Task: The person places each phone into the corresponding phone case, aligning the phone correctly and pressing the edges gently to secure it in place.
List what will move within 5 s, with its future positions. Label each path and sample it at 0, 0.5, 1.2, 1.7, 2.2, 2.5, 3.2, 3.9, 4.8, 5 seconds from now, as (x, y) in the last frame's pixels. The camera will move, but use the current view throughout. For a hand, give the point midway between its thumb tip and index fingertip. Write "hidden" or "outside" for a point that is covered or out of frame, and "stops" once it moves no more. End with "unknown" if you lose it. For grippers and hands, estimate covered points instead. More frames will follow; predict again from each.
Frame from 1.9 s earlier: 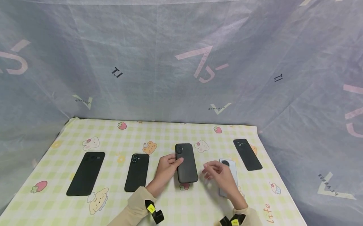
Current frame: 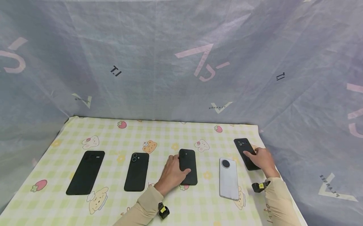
black phone case with camera cutouts: (247, 154) (247, 154) (248, 153) (250, 154) (252, 157) (252, 159) stops
left hand: (184, 163) (184, 162) (184, 163) (184, 162) (196, 161) (211, 165) (226, 163) (227, 171) stops
right hand: (250, 155) (250, 156) (257, 153) (257, 153) (258, 156) (260, 157) stops

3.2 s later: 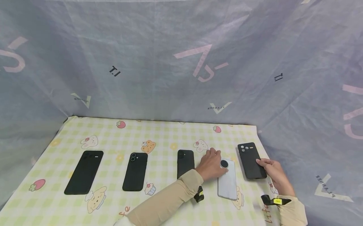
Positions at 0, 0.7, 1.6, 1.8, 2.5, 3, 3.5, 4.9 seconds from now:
white phone with round camera: (227, 180) (227, 180) (227, 180) (227, 179) (227, 179) (228, 180) (227, 184) (222, 171)
black phone case with camera cutouts: (252, 161) (251, 161) (252, 161) (253, 160) (252, 160) (252, 161) (252, 162) (243, 162)
left hand: (224, 163) (226, 171) (223, 172) (223, 172) (227, 169) (227, 173) (225, 174) (217, 156)
right hand: (258, 159) (258, 160) (258, 159) (259, 159) (259, 158) (258, 158) (259, 159) (248, 162)

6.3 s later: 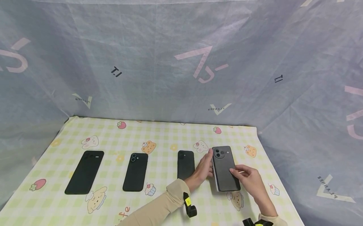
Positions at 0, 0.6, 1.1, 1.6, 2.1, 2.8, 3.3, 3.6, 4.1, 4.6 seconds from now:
left hand: (214, 153) (213, 152) (220, 160) (219, 158) (216, 153) (215, 155) (215, 154) (215, 154) (215, 155) (219, 157)
right hand: (232, 169) (231, 169) (230, 169) (230, 169) (233, 168) (234, 168) (233, 168) (234, 169) (235, 170) (244, 174)

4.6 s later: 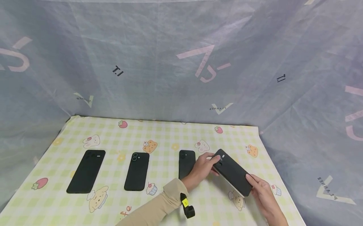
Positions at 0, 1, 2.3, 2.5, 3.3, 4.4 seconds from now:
black phone case with camera cutouts: (233, 173) (230, 184) (228, 173) stops
left hand: (220, 157) (216, 171) (213, 163) stops
right hand: (245, 174) (242, 182) (243, 184) stops

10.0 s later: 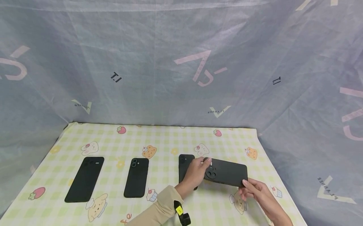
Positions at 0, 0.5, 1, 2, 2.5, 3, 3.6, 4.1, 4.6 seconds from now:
left hand: (212, 163) (215, 165) (216, 165) (214, 174) stops
right hand: (241, 183) (238, 169) stops

